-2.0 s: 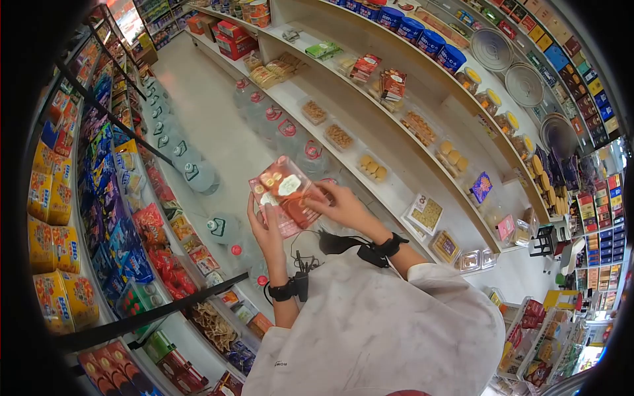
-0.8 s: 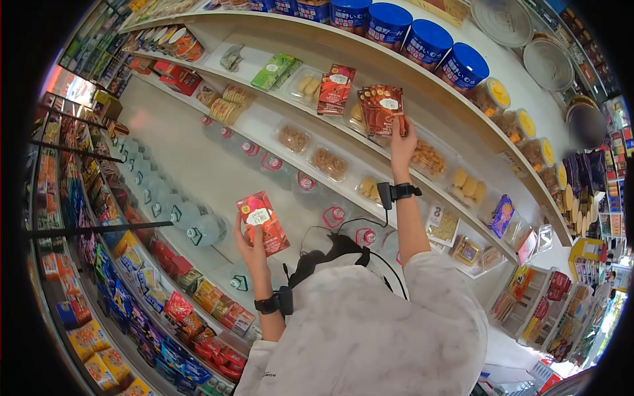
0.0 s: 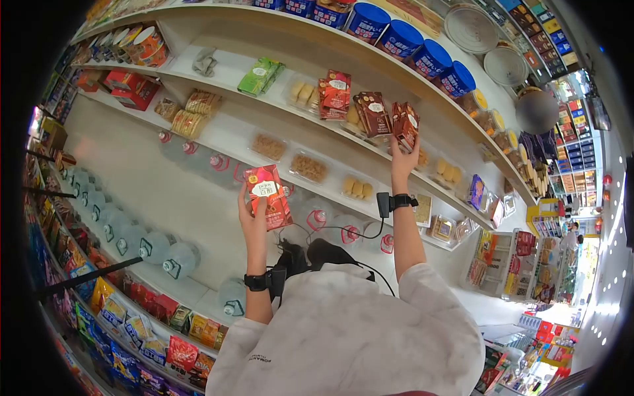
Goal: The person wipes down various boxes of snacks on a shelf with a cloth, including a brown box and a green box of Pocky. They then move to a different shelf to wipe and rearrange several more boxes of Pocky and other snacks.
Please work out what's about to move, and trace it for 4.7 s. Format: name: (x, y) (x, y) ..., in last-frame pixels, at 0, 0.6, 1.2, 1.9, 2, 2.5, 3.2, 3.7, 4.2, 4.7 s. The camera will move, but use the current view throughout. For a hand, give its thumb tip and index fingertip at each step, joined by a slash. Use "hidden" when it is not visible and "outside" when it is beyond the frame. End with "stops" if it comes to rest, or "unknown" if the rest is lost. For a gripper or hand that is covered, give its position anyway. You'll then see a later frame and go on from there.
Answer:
pink-red snack box: (267, 197) (300, 183) (392, 170) (438, 161) (438, 159) (436, 161) (436, 161) (436, 161) (436, 161) hidden
red-brown snack box: (407, 126) (412, 139) (411, 139) (411, 139) (411, 139) (411, 139) (411, 139) (411, 139) (411, 139) hidden
stack of red-brown snack boxes: (401, 126) (408, 140) (412, 146) (412, 146) (412, 146) (412, 146) (412, 146) (412, 146) (412, 146) hidden
dark brown snack box: (373, 113) (373, 113) (373, 113) (373, 112) (377, 115) (347, 107) (258, 169) (288, 223) (279, 335) outside
dark brown snack box: hidden hidden hidden hidden hidden (383, 118) (373, 130) (308, 226) (289, 334) outside
left hand: (263, 197)/(247, 182) (299, 183)/(284, 164) (393, 178)/(382, 155) (374, 140)/(383, 122) (380, 135)/(386, 119) (355, 147)/(356, 122) (273, 196)/(263, 183) (311, 250)/(302, 241) (313, 344)/(293, 355) outside
right hand: (394, 138)/(415, 134) (397, 155)/(423, 146) (385, 196)/(412, 165) (427, 167)/(444, 161) (427, 169)/(443, 162) (380, 137)/(402, 125) (372, 151)/(384, 134) (319, 244)/(313, 214) (312, 341)/(283, 320) outside

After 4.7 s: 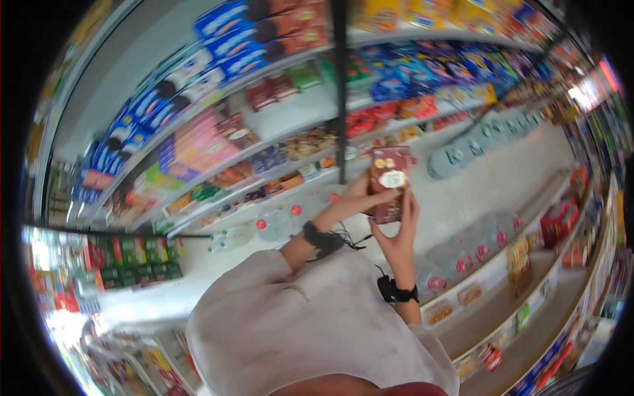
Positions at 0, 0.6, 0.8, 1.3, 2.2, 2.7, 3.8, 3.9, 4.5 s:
dark brown snack box: (389, 172) (343, 135) (335, 130) (334, 148) (267, 142) (246, 142) (246, 102) (246, 101) (264, 98)
dark brown snack box: (389, 185) (346, 154) (337, 148) (329, 145) (278, 162) (261, 157) (260, 119) (261, 117) (279, 112)
left hand: (395, 193)/(393, 169) (348, 158)/(339, 133) (347, 151)/(334, 134) (324, 161)/(304, 148) (294, 170)/(263, 137) (269, 161)/(243, 131) (237, 116)/(241, 107) (240, 115)/(239, 107) (259, 103)/(264, 102)
right hand: (373, 221)/(410, 188) (350, 183)/(365, 158) (344, 178)/(356, 148) (348, 180)/(356, 149) (289, 177)/(291, 147) (274, 173)/(272, 146) (268, 124)/(271, 97) (267, 123)/(270, 98) (286, 100)/(284, 97)

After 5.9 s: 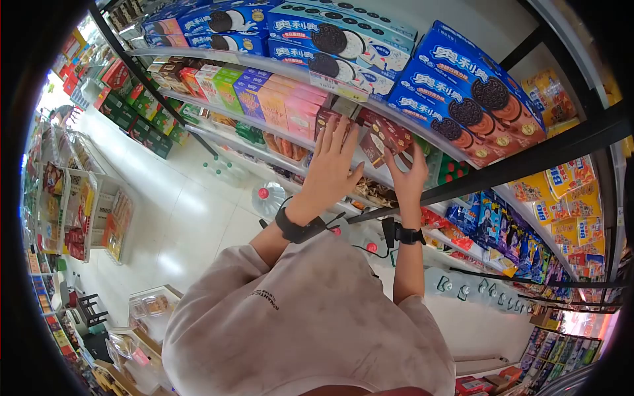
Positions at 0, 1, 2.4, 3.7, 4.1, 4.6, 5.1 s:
dark brown snack box: (389, 132) (370, 118) (345, 107) (338, 103) (337, 102) (340, 105) (340, 108)
dark brown snack box: (383, 145) (366, 128) (342, 114) (335, 109) (334, 109) (337, 114) (336, 118)
left hand: (359, 162)/(357, 124) (343, 152)/(346, 122) (341, 154)/(346, 123) (342, 151)/(343, 122) (343, 151)/(344, 123) (336, 156)/(340, 130) (295, 165)/(297, 144)
right hand: (387, 151)/(407, 136) (363, 144)/(379, 120) (360, 117)/(362, 111) (350, 102)/(350, 96) (351, 105)/(352, 96) (358, 105)/(361, 98) (363, 106)/(366, 100)

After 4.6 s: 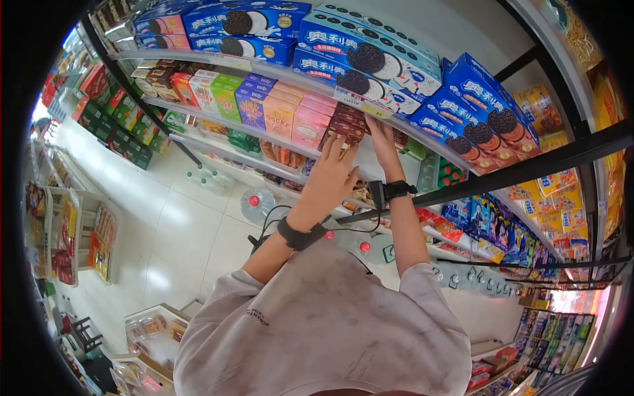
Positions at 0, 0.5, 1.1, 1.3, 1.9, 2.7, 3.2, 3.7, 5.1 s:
left hand: (354, 169)/(358, 144) (321, 180)/(321, 159) (316, 202)/(313, 199) (342, 188)/(343, 184) (427, 294)/(426, 292) (434, 352)/(435, 355) (433, 359)/(435, 362) (426, 369)/(431, 373) (436, 350)/(439, 354)
right hand: (367, 115)/(367, 107) (370, 117)/(371, 110) (394, 214)/(391, 205) (418, 253)/(413, 243) (444, 354)/(443, 348) outside outside outside outside

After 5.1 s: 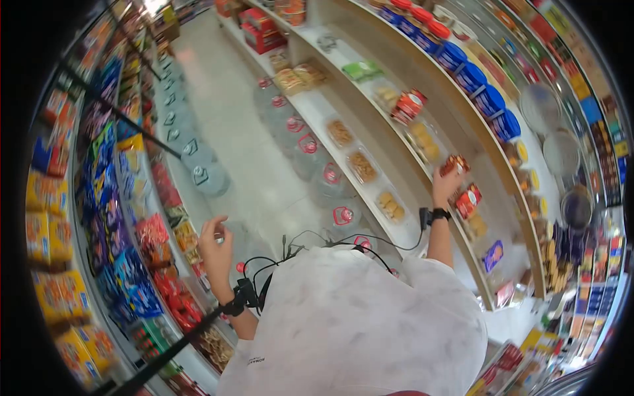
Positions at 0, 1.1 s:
left hand: (226, 230)/(226, 217) (245, 223)/(246, 214)
right hand: (437, 165)/(459, 162) (398, 106)/(418, 99)

